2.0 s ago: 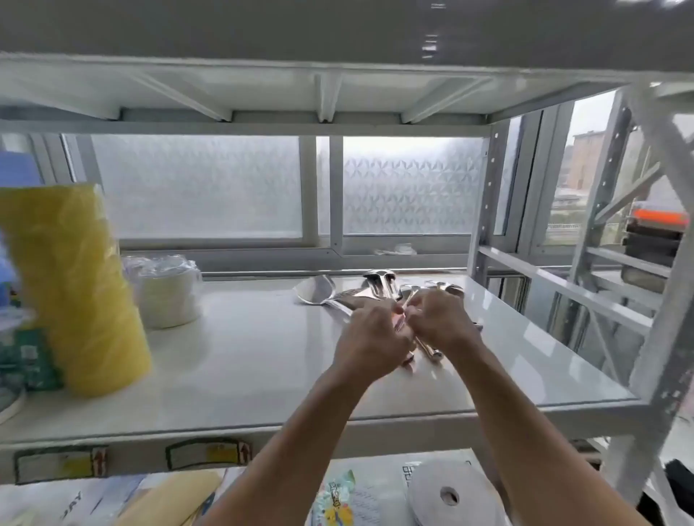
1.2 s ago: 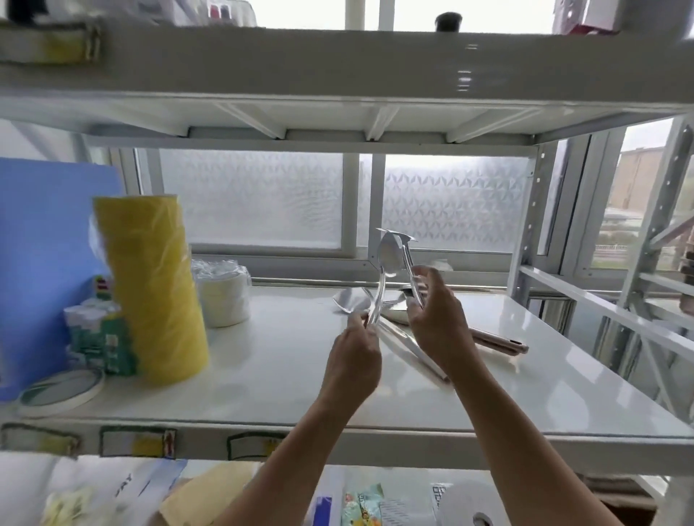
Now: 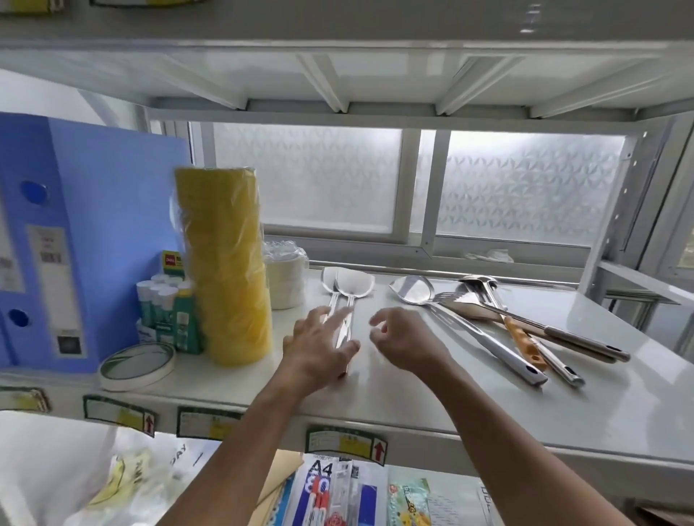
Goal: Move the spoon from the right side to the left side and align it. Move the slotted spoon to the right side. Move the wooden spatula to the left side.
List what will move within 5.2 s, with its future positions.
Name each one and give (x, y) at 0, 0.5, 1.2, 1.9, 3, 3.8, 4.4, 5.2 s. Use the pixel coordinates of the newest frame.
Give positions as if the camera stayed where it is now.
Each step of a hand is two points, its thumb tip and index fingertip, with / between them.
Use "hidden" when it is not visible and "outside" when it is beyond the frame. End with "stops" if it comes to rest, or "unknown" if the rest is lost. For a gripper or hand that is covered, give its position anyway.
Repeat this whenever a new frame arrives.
solid steel spatula: (466, 325) (442, 322) (355, 311) (379, 313) stops
wooden spatula: (518, 324) (518, 324) (518, 324) (518, 324) (518, 324) (518, 324) (518, 324) (458, 291)
slotted steel turner with gray handle: (531, 322) (531, 322) (531, 322) (525, 322) (564, 314) (608, 330) stops
steel ladle with orange handle: (504, 314) (504, 314) (504, 314) (504, 314) (504, 314) (570, 287) (598, 319) (636, 332)
left hand: (355, 336)/(351, 307) (347, 339)/(354, 326) (384, 350)/(381, 316) (386, 357)/(379, 332) (382, 355)/(378, 334) (379, 356)/(375, 337) (363, 335)/(359, 318) (358, 347)/(355, 329)
right hand: (373, 329)/(373, 323) (441, 341)/(449, 341) (387, 322)/(371, 326) (556, 339)/(535, 321) (527, 318)/(528, 314) (590, 315)/(588, 306) (622, 352)/(622, 343) (475, 315)/(469, 311)

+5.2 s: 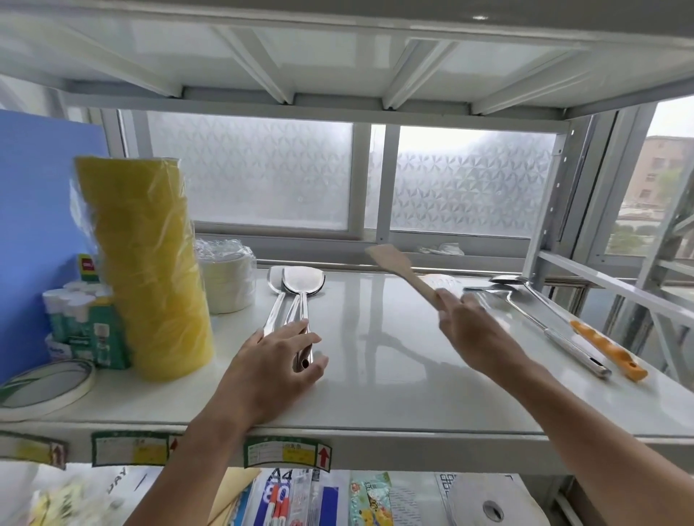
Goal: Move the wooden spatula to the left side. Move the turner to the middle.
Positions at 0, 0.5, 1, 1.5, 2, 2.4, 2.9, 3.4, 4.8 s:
wooden spatula: (426, 291) (349, 309) stops
slotted steel turner with gray handle: (537, 322) (537, 322) (537, 322) (537, 322) (560, 320) (521, 308) (433, 320) (446, 314) (455, 322)
slotted steel turner with shiny handle: (461, 303) (461, 303) (495, 322) (465, 335) (484, 328) stops
steel ladle with orange handle: (563, 317) (563, 317) (563, 317) (563, 317) (563, 317) (563, 317) (563, 317) (563, 317) (591, 330)
left hand: (324, 353)/(322, 334) (340, 358)/(339, 328) (346, 356)/(340, 326) (346, 359)/(337, 330) (344, 358)/(337, 330) (345, 357)/(337, 330) (343, 358)/(336, 331) (344, 358)/(337, 334) (343, 358)/(337, 337)
right hand: (442, 314)/(437, 310) (363, 325)/(361, 331) (468, 328)/(468, 314) (446, 344)/(454, 350) (532, 333)/(538, 318) (526, 335)/(527, 333) (443, 330)/(447, 331) (441, 336)/(435, 341) (602, 343)/(616, 362)

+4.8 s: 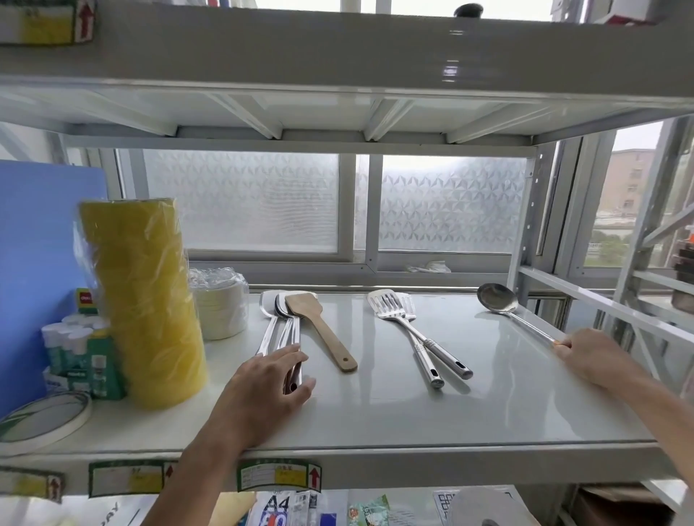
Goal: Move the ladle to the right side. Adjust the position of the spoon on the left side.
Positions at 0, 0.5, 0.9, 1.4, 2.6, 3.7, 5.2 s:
solid steel spatula: (284, 337) (284, 337) (284, 337) (284, 337) (284, 337) (295, 334) (347, 332)
solid steel spatula: (296, 338) (296, 338) (296, 338) (296, 338) (296, 338) (304, 331) (359, 331)
wooden spatula: (323, 330) (323, 330) (323, 330) (324, 331) (316, 329) (319, 328) (374, 327)
left hand: (312, 376)/(308, 355) (313, 378)/(308, 357) (307, 365)/(308, 352) (279, 368)/(298, 354) (304, 376)/(303, 337) (280, 371)/(290, 350) (266, 368)/(277, 349)
right hand: (557, 347)/(570, 364) (561, 353)/(564, 357) (483, 335)/(477, 317) (333, 357)/(330, 336) (295, 367)/(301, 346) (285, 376)/(285, 350) (343, 374)/(348, 349)

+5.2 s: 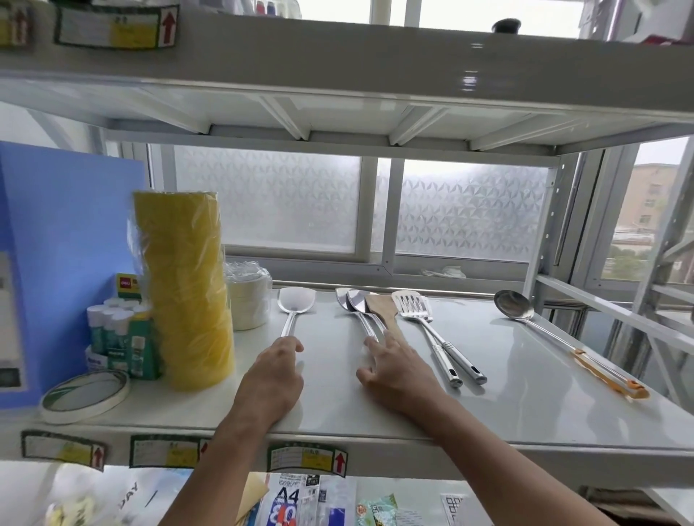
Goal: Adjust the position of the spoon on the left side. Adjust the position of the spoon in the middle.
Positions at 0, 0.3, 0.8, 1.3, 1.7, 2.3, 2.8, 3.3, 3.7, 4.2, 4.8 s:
solid steel spatula: (369, 329) (371, 328) (346, 327) (338, 328) (333, 331) (330, 334) (328, 333) (326, 337) (325, 336) (328, 333) (330, 335)
solid steel spatula: (382, 328) (383, 326) (359, 327) (351, 328) (347, 330) (345, 332) (346, 343) (346, 343) (346, 343) (345, 336) (347, 337)
wooden spatula: (393, 325) (395, 326) (393, 332) (393, 332) (393, 332) (393, 332) (384, 329) (404, 333) (434, 333) (441, 337) (441, 337)
left hand: (291, 358)/(301, 341) (296, 358)/(302, 341) (297, 359)/(301, 344) (290, 360)/(296, 340) (291, 362)/(296, 342) (293, 359)/(298, 343) (332, 355)/(336, 340) (339, 362)/(343, 354) (336, 363)/(338, 359) (325, 356)/(331, 353) (291, 358)/(295, 341)
right hand: (364, 368)/(368, 345) (368, 364)/(370, 349) (327, 365)/(337, 360) (320, 365)/(332, 341) (318, 368)/(328, 345) (316, 371)/(325, 347) (366, 336)/(358, 331) (408, 351)/(404, 358) (438, 345)/(433, 349) (329, 358)/(329, 345) (311, 374)/(317, 349)

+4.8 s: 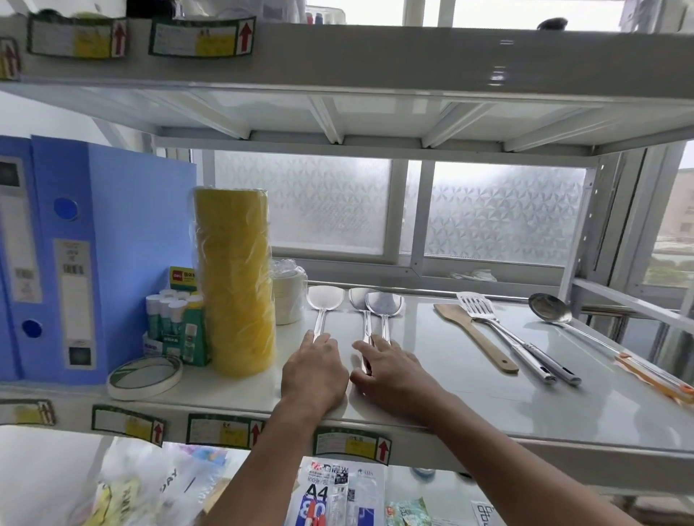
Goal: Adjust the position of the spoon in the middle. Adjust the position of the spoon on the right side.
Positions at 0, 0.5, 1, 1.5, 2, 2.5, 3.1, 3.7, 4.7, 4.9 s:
solid steel spatula: (385, 332) (386, 331) (386, 331) (389, 333) (405, 332) (430, 333) (420, 332) (416, 332) stops
left hand: (330, 351)/(333, 335) (330, 348)/(334, 336) (327, 350)/(331, 333) (354, 352)/(372, 327) (385, 372)/(384, 345) (382, 372)/(383, 347) (381, 368)/(377, 352) (381, 367)/(378, 348) stops
right hand: (351, 366)/(353, 344) (352, 367)/(354, 344) (353, 368)/(354, 347) (370, 354)/(363, 349) (401, 366)/(399, 357) (427, 357)/(423, 361) (414, 356)/(413, 358) (412, 361)/(413, 370) (401, 364)/(401, 339) (401, 364)/(400, 344)

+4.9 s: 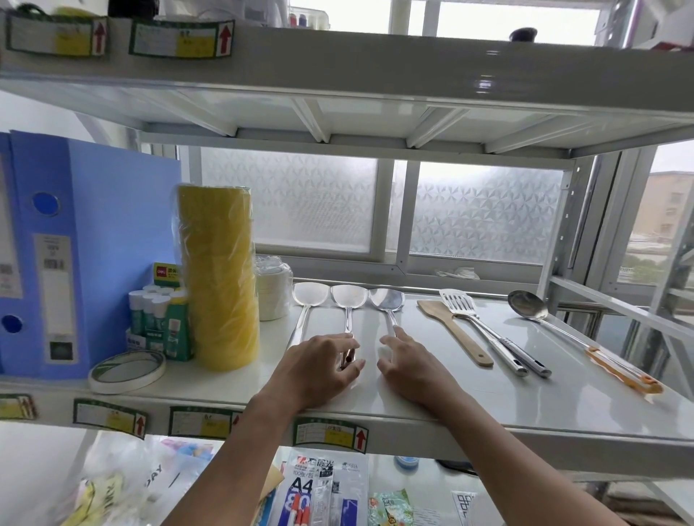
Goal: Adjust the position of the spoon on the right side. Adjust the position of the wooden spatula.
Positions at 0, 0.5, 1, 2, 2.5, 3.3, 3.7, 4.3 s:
wooden spatula: (457, 331) (457, 331) (457, 331) (457, 331) (456, 329) (447, 339) stops
right hand: (381, 358)/(381, 339) (388, 358)/(389, 356) (386, 358)/(389, 354) (381, 359)/(387, 340) (467, 340)/(461, 329) (449, 356)/(454, 372) (445, 356)/(449, 370) (445, 356)/(449, 368)

